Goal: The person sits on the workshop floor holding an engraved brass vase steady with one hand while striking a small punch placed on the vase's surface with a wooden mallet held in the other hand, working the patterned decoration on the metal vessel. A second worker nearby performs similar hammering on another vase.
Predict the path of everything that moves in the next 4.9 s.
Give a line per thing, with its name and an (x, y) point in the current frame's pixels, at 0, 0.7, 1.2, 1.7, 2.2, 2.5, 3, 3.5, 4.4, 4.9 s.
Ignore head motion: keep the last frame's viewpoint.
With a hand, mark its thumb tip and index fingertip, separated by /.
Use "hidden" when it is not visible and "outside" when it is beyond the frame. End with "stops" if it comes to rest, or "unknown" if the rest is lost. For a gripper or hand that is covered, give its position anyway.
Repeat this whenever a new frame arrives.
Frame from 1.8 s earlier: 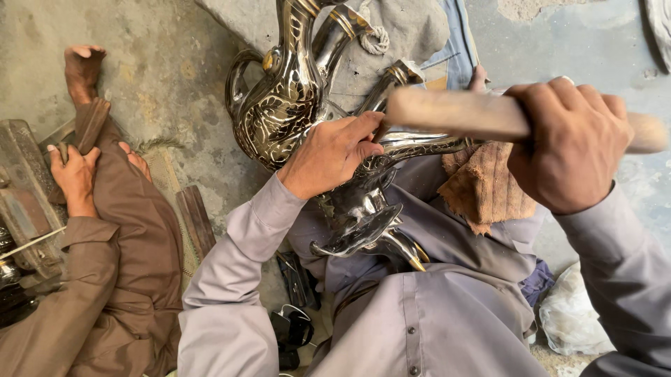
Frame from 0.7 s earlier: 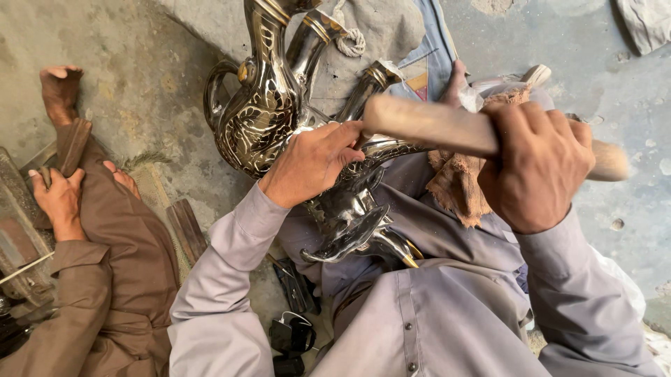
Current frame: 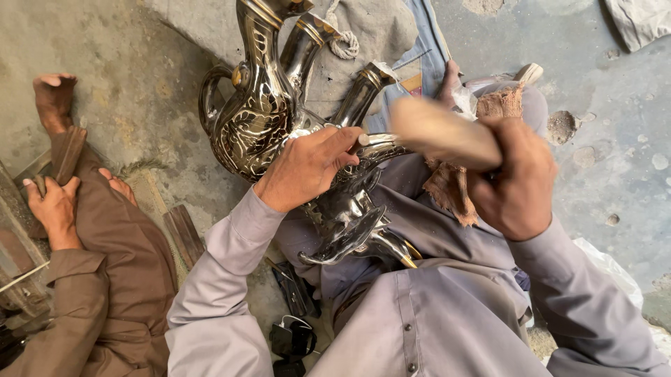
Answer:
wooden mallet stick: (467, 141) (475, 151) (464, 148) (466, 148) (475, 150) (485, 130) (483, 109) (474, 111) (464, 135) (478, 154)
small metal punch: (360, 141) (357, 145) (356, 147) (355, 151) (353, 147) (352, 145) (348, 142) (344, 149) (341, 160) (317, 171)
left hand: (346, 156)/(361, 131) (343, 158)/(353, 138) (337, 159)/(354, 133) (340, 161)/(354, 134) (345, 163)/(352, 138) (349, 160)/(349, 133) (348, 157)/(344, 132) (346, 163)/(341, 139) (350, 169)/(342, 148) (337, 172)/(325, 164)
right hand: (475, 159)/(478, 128) (485, 155)/(481, 139) (480, 166)/(479, 138) (475, 164)/(475, 129) (480, 155)/(471, 132) (478, 144)/(494, 124) (470, 142)/(480, 115) (464, 135)/(479, 106) (472, 152)/(475, 122) (482, 168)/(490, 144)

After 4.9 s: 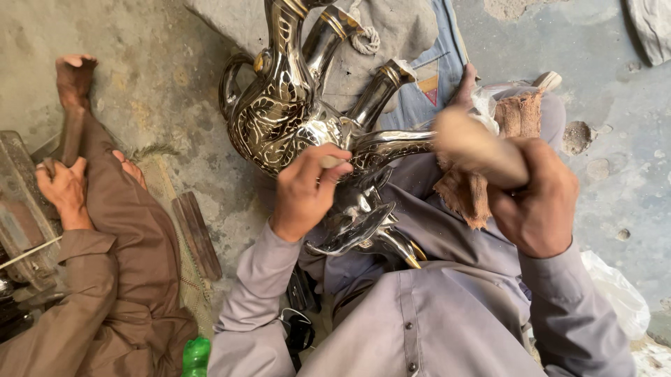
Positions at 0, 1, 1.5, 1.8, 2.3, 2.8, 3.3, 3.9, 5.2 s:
wooden mallet stick: (491, 157) (522, 158) (530, 188) (522, 193) (523, 187) (506, 198) (516, 204) (523, 192) (510, 213)
small metal punch: (329, 163) (367, 152) (433, 167) (429, 168) (425, 167) hidden hidden (416, 169) (412, 174)
left hand: (348, 165)/(338, 157) (388, 166)/(382, 136) (426, 178)/(443, 154) (421, 178)/(439, 157) (417, 175)/(435, 155) (412, 174)/(430, 157) (410, 175)/(432, 156) (408, 177)/(427, 161) (402, 178)/(425, 162)
right hand: (495, 172)/(504, 148) (497, 185)/(515, 162) (505, 225)/(545, 182) (518, 223)/(552, 190) (525, 212)/(550, 183) (515, 215)/(519, 183) (527, 215)/(528, 190) (519, 217)/(543, 191) (511, 226)/(526, 194)

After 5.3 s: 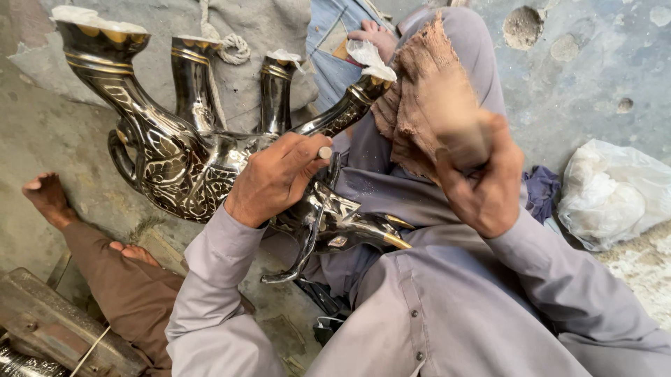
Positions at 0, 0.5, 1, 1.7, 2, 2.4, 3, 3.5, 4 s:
wooden mallet stick: (459, 124) (438, 132) (432, 155) (429, 145) (434, 154) (431, 122) (450, 83) (452, 74) (455, 84)
small metal punch: (323, 155) (322, 158) (322, 158) (321, 159) (295, 163) (255, 171) (229, 213) (219, 205) (280, 151)
left hand: (323, 163)/(328, 140) (322, 162)/(326, 141) (322, 165)/(324, 146) (323, 165)/(327, 142) (322, 165)/(326, 144) (285, 167)/(267, 148) (233, 214)/(230, 199) (227, 207)/(219, 188) (301, 163)/(277, 144)
right hand: (444, 150)/(463, 109) (443, 166)/(467, 120) (440, 166)/(430, 129) (431, 161)/(449, 121) (449, 177)/(436, 135) (437, 159)/(442, 117) (429, 125)/(442, 97) (431, 120)/(440, 100) (434, 135)/(447, 102)

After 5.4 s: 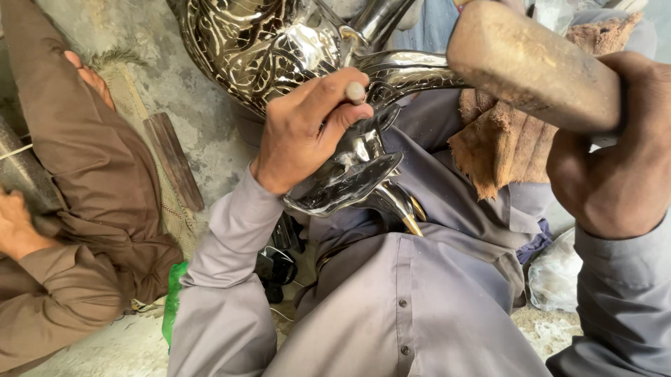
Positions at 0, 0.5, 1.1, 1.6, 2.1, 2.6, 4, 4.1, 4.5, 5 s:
wooden mallet stick: (566, 82) (531, 80) (554, 50) (541, 69) (524, 94) (538, 94) (562, 104) (633, 85) (540, 107) (542, 128)
small metal punch: (354, 95) (355, 99) (355, 102) (359, 105) (364, 106) (370, 107) (382, 104) stops
left hand: (371, 110)/(359, 77) (368, 110)/(358, 77) (370, 112)/(359, 84) (366, 112)/(359, 84) (363, 114)/(364, 90) (357, 114)/(367, 87) (365, 109)/(380, 84) (366, 110)/(380, 84) (357, 110)/(383, 85) (361, 107)/(385, 84)
right hand: (596, 122)/(604, 85) (594, 83)/(575, 39) (575, 79)/(598, 37) (578, 84)/(582, 44) (578, 99)/(557, 48) (563, 108)/(572, 74) (546, 104)/(574, 85) (542, 112)/(569, 87) (570, 119)/(569, 94) (553, 122)/(557, 98)

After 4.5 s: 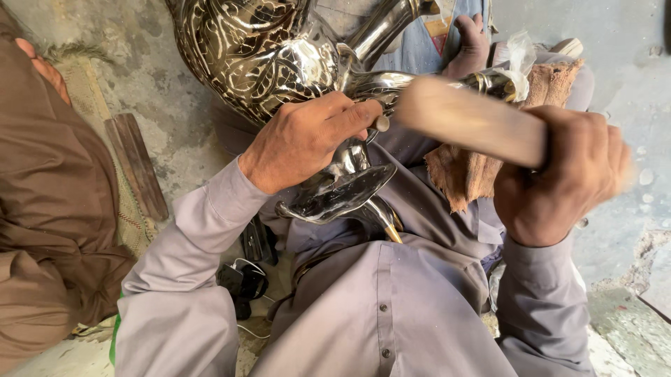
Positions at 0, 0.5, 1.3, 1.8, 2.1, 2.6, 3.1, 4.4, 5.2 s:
wooden mallet stick: (508, 133) (511, 151) (503, 142) (486, 147) (578, 152) (583, 157) (509, 140) (537, 125) (553, 86)
small metal punch: (379, 123) (377, 121) (387, 123) (383, 122) (383, 125) (384, 124) (341, 126) (499, 21) (506, 71)
left hand: (351, 124)/(380, 103) (356, 122)/(382, 103) (352, 122)/(388, 103) (353, 121)/(386, 105) (353, 121)/(387, 105) (356, 122)/(384, 111) (339, 117)/(346, 109) (485, 67)/outside (476, 83)/(546, 37)
right hand: (531, 145)/(533, 124) (519, 146)/(524, 127) (521, 169)/(529, 144) (502, 158)/(510, 135) (513, 155)/(595, 132) (510, 163)/(524, 145) (507, 173)/(522, 147) (502, 151)/(512, 140) (537, 140)/(581, 109)

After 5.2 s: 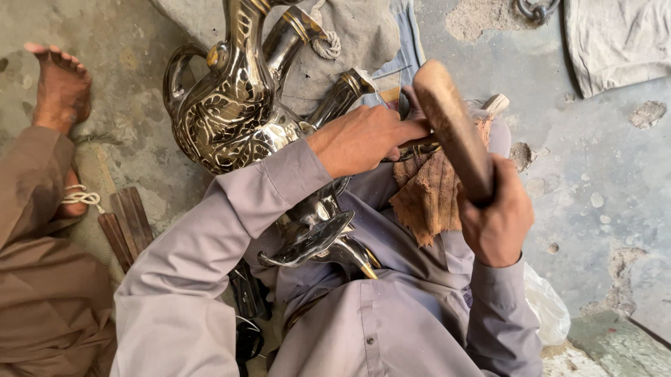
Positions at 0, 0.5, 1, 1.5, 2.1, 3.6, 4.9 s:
wooden mallet stick: (463, 147) (475, 145) (460, 151) (478, 149) (479, 156) (444, 151) (454, 113)
small metal punch: (419, 141) (420, 139) (418, 139) (419, 139) (417, 139) (398, 128) (390, 114)
left hand: (402, 151)/(438, 118) (401, 147)/(426, 122) (400, 146)/(427, 122) (398, 147)/(423, 124) (394, 146)/(425, 117) (373, 138)/(403, 115) (367, 136)/(378, 111)
right hand: (463, 187)/(485, 162) (448, 192)/(476, 173) (445, 197)/(473, 175) (444, 197)/(479, 177) (441, 207)/(473, 189) (433, 199)/(457, 171) (436, 160)/(463, 140)

